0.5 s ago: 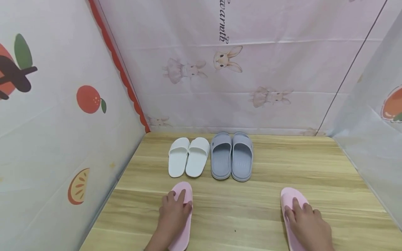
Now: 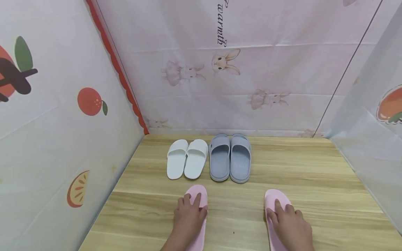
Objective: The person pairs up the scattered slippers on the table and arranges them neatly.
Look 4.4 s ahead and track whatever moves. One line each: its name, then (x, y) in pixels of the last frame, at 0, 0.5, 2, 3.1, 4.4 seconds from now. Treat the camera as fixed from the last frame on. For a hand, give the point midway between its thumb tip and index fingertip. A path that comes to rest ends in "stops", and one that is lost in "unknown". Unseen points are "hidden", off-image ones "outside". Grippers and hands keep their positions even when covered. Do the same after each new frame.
pink slipper: (195, 219) (207, 220) (238, 223) (252, 218) (264, 207)
pink slipper: (280, 223) (270, 223) (265, 224) (280, 220) (290, 209)
left hand: (200, 199) (212, 200) (245, 206) (260, 202) (276, 195)
right hand: (269, 205) (259, 205) (255, 205) (269, 199) (280, 186)

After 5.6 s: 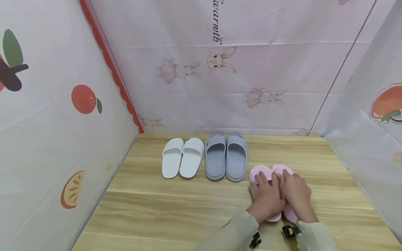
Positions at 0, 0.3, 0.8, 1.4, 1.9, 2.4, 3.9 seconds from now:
pink slipper: (265, 193) (265, 189) (266, 183) (267, 177) (267, 172) (266, 168) (265, 162)
pink slipper: (288, 193) (288, 190) (288, 184) (288, 177) (287, 172) (286, 167) (284, 161)
left hand: (277, 182) (278, 179) (278, 174) (278, 168) (277, 163) (275, 158) (273, 157)
right hand: (278, 173) (278, 170) (279, 166) (279, 161) (278, 157) (277, 154) (274, 149)

